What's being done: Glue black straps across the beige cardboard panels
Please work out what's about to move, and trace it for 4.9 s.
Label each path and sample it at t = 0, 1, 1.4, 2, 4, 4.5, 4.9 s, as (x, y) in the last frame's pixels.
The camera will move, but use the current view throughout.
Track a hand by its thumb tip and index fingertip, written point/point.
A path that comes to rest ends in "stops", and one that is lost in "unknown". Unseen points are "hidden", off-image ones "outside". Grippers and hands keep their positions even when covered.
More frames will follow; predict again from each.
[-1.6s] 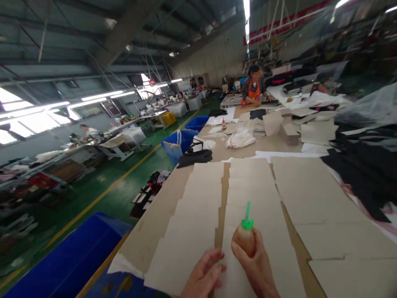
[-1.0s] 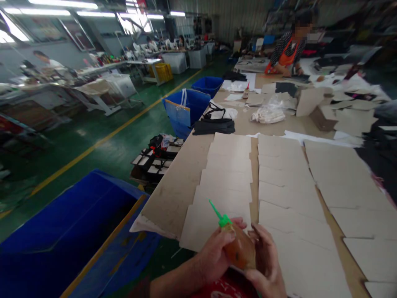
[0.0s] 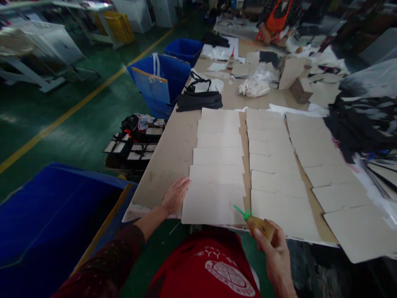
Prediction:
amber glue bottle with green nozzle: (261, 228) (248, 219) (251, 220) (250, 218) (226, 199) (215, 190) (217, 186)
left hand: (186, 190)/(191, 183) (189, 190)/(193, 183) (190, 190)/(194, 183) (189, 190)/(193, 183) (189, 188)/(193, 180) (192, 182)/(197, 175) (192, 182)/(197, 175)
right hand: (257, 230)/(265, 222) (243, 221)/(249, 212) (246, 220)/(251, 213) (244, 219)/(251, 212) (222, 200)/(230, 195) (210, 191)/(218, 185) (212, 187)/(219, 180)

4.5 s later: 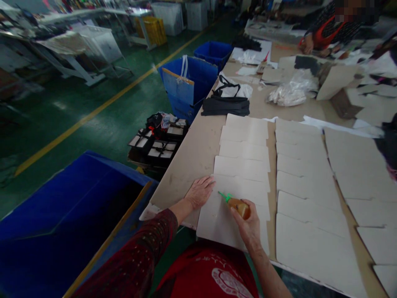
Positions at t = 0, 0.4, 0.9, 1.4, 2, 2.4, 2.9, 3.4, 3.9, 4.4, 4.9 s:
amber glue bottle with green nozzle: (238, 207) (241, 203) (237, 203) (285, 215) (281, 216) (277, 216) (280, 197) (275, 184) (279, 186) (268, 180) (244, 178)
left hand: (211, 191)/(217, 184) (211, 191)/(216, 184) (210, 191)/(216, 183) (209, 190)/(216, 183) (208, 190)/(216, 183) (208, 190)/(216, 183) (208, 189)/(216, 181) (207, 189)/(215, 181) (206, 189)/(215, 181) (210, 178)/(216, 172) (216, 173)/(220, 167)
right hand: (233, 207)/(241, 201) (236, 203)/(243, 196) (232, 204)/(240, 198) (281, 215)/(289, 213) (275, 214)/(285, 212) (272, 213)/(280, 213) (275, 195)/(285, 196) (269, 182)/(278, 182) (274, 183)/(281, 184) (266, 179)/(271, 178) (239, 178)/(245, 173)

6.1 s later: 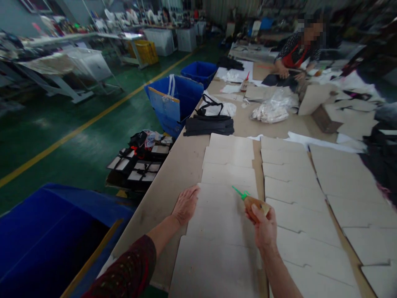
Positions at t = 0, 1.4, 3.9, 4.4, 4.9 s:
amber glue bottle with green nozzle: (256, 207) (261, 189) (258, 166) (257, 167) hidden
left hand: (196, 198)/(201, 189) (201, 190)/(207, 184) (202, 174)/(207, 168) stops
right hand: (253, 205)/(259, 203) (257, 188)/(265, 186) (254, 166)/(260, 164) (252, 166)/(259, 164) unknown

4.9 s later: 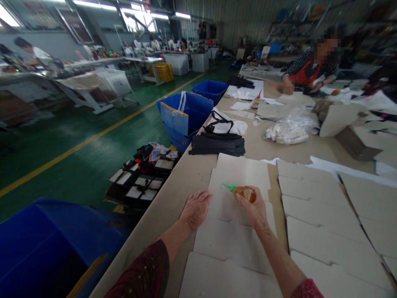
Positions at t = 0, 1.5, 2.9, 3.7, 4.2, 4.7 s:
amber glue bottle with green nozzle: hidden hidden (252, 171) (243, 168) (249, 173) hidden

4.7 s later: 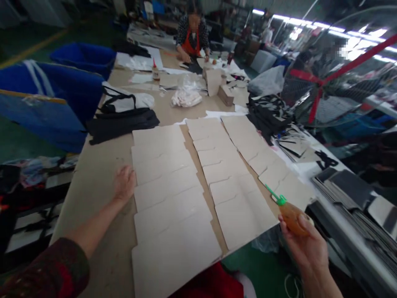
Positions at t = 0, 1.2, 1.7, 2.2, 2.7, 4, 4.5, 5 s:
amber glue bottle with green nozzle: (293, 219) (286, 199) (294, 209) (289, 211) (289, 211) (274, 217) (261, 219) (264, 220)
left hand: (135, 172)/(136, 167) (235, 241)/(235, 232) (228, 251)/(231, 239) (229, 250)/(233, 237) (230, 250)/(233, 237) (235, 249)/(236, 236) stops
right hand: (294, 213)/(292, 208) (289, 191)/(281, 187) (296, 211)/(292, 204) (288, 215)/(285, 206) (287, 214)/(285, 206) (274, 221)/(270, 211) (260, 224)/(257, 214) (263, 224)/(259, 214)

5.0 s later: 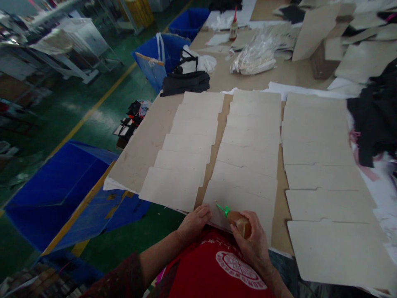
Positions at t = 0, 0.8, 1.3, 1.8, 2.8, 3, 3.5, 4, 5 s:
amber glue bottle with green nozzle: (239, 223) (243, 197) (243, 193) (243, 191) (287, 214) (291, 215) (285, 205) (282, 183) (279, 177)
left hand: (206, 222)/(213, 215) (212, 186)/(216, 183) (212, 187)/(216, 184) (212, 188)/(216, 185) (207, 182)/(218, 176) (208, 183)/(218, 176) (207, 183)/(218, 176) (214, 168)/(220, 165) (213, 167)/(220, 167)
right hand: (234, 224)/(238, 214) (237, 198)/(244, 190) (238, 194)/(244, 187) (238, 192)/(246, 186) (280, 212)/(290, 209) (282, 213)/(292, 209) (281, 203)/(290, 202) (275, 181)/(286, 179) (274, 176)/(284, 174)

